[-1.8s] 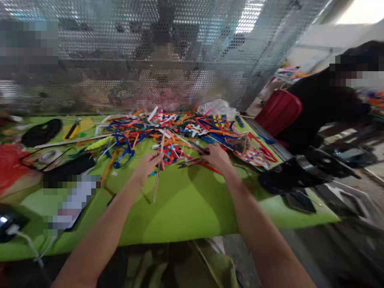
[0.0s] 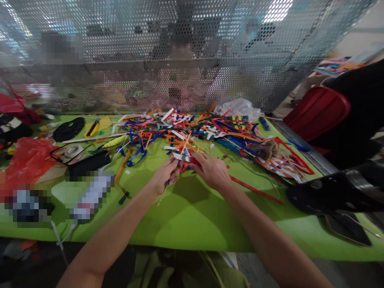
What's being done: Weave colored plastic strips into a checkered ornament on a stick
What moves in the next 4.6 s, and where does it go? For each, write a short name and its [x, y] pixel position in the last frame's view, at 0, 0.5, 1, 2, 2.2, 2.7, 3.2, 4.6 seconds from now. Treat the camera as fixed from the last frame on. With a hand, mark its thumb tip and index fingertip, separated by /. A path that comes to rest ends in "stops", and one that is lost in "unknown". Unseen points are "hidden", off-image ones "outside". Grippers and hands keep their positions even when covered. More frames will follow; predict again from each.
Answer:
thin wooden stick: [176, 166] [175, 167] [176, 165] [175, 166] [175, 165] [175, 165] [174, 166] [184, 166]
red-handled cutting tool: [188, 159] [192, 153] [203, 148] [197, 152] [202, 146] [188, 161] [189, 157] [206, 143]
left hand: [181, 158]/[180, 166] [181, 156]/[180, 164] [182, 159]/[181, 167] [180, 158]/[180, 164] [181, 159]/[181, 165] [179, 161]/[178, 165] [179, 157]/[178, 163] [189, 164]/[190, 164]
right hand: [189, 163]/[191, 159] [193, 156]/[195, 153] [202, 149]/[204, 150] [197, 154]/[197, 153] [203, 149]/[203, 150] [188, 164]/[188, 161] [189, 160]/[191, 157] [195, 149]/[196, 149]

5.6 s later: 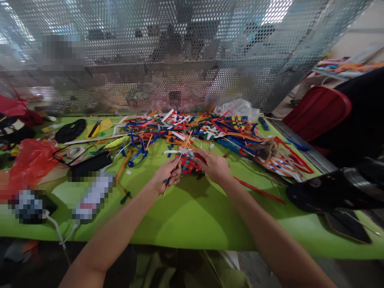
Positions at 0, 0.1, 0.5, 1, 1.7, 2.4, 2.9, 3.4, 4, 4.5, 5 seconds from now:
red-handled cutting tool: [192, 154] [203, 147] [185, 162] [186, 159] [185, 156] [194, 152] [193, 155] [193, 155] [204, 144] [186, 160] [185, 158]
right hand: [194, 157]/[193, 153] [201, 151]/[201, 149] [187, 165]/[186, 163] [187, 162]/[188, 158] [185, 160]/[187, 154] [193, 156]/[192, 152] [193, 158]/[191, 154] [194, 156]/[193, 151] [205, 145]/[207, 144] [187, 163]/[185, 158] [186, 162]/[187, 156]

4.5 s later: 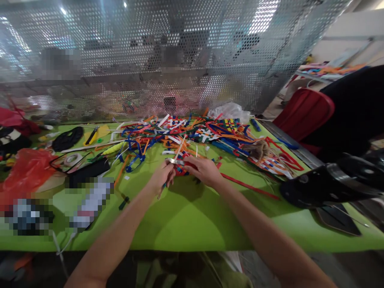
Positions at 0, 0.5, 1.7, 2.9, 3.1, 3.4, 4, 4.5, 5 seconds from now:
thin wooden stick: [172, 164] [172, 165] [173, 164] [177, 166] [173, 166] [174, 167] [173, 166] [179, 170] [179, 164]
red-handled cutting tool: [182, 162] [181, 161] [187, 158] [210, 143] [187, 159] [189, 158] [191, 152] [199, 149] [198, 152]
left hand: [175, 162]/[175, 167] [175, 160]/[175, 167] [176, 159]/[175, 168] [180, 163]/[179, 172] [178, 160]/[176, 169] [178, 161]/[177, 170] [178, 160]/[176, 168] [184, 167]/[182, 173] [181, 163]/[178, 170]
right hand: [183, 166]/[182, 161] [183, 165]/[183, 159] [187, 161]/[187, 155] [208, 145]/[207, 145] [188, 162]/[186, 158] [188, 160]/[187, 155] [192, 154]/[192, 150] [192, 152]/[192, 151] [195, 154]/[193, 156]

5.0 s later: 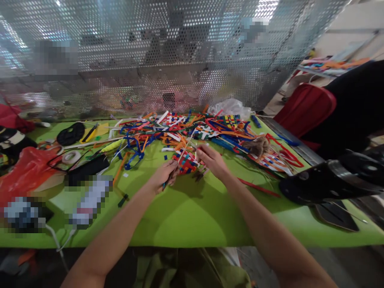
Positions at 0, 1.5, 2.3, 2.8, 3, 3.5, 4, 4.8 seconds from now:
thin wooden stick: [179, 161] [173, 156] [174, 157] [173, 158] [179, 157] [177, 157] [176, 158] [172, 167]
red-handled cutting tool: [197, 149] [184, 155] [181, 161] [183, 156] [210, 140] [188, 154] [186, 155] [225, 140]
left hand: [180, 160]/[178, 167] [174, 154]/[173, 161] [174, 160]/[171, 167] [175, 157]/[174, 164] [176, 158]/[176, 166] [177, 157]/[175, 166] [176, 158]/[175, 166] [167, 153]/[173, 160]
right hand: [194, 151]/[192, 153] [183, 159]/[184, 153] [182, 164]/[180, 160] [185, 158]/[185, 153] [205, 144]/[205, 142] [189, 156]/[188, 153] [186, 159]/[186, 156] [213, 144]/[216, 143]

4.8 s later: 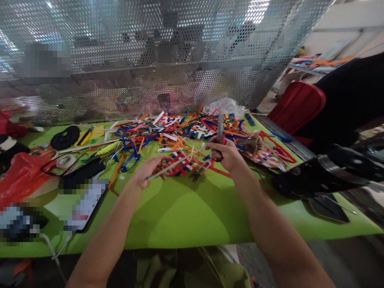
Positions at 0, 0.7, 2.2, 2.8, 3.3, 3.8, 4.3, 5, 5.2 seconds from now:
thin wooden stick: [168, 167] [154, 145] [173, 154] [175, 153] [174, 156] [185, 170] [174, 163] [175, 162] [171, 163]
red-handled cutting tool: [220, 139] [177, 163] [183, 151] [186, 149] [192, 141] [206, 137] [190, 149] stops
left hand: [163, 154]/[169, 160] [164, 152]/[167, 157] [170, 159]/[167, 166] [173, 160]/[169, 166] [170, 168]/[165, 176] [183, 171]/[183, 180] [177, 157]/[177, 165] [176, 160]/[176, 169] [173, 159]/[173, 169]
right hand: [208, 143]/[212, 142] [173, 168]/[178, 168] [182, 154]/[184, 149] [185, 152]/[188, 149] [199, 143]/[200, 143] [196, 144]/[195, 144] [189, 152]/[186, 151] [191, 151]/[191, 147] [192, 152]/[189, 148]

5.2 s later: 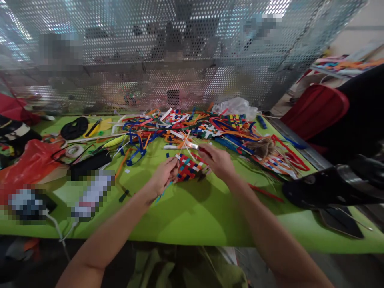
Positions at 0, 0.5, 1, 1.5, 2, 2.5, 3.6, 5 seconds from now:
thin wooden stick: [177, 161] [177, 165] [176, 165] [176, 165] [178, 160] [176, 160] [169, 168] [179, 163]
red-handled cutting tool: [198, 147] [190, 153] [200, 146] [196, 150] [201, 146] [184, 159] [192, 156] [211, 142]
left hand: [180, 157]/[179, 167] [180, 157]/[179, 166] [179, 161]/[177, 171] [179, 161]/[177, 169] [178, 159]/[179, 167] [176, 159]/[176, 168] [173, 159]/[175, 165] [176, 164]/[174, 172]
right hand: [199, 151]/[196, 147] [190, 157]/[189, 153] [202, 149]/[200, 147] [194, 154]/[193, 151] [202, 149]/[199, 146] [184, 163]/[183, 158] [190, 157]/[186, 154] [205, 144]/[204, 143]

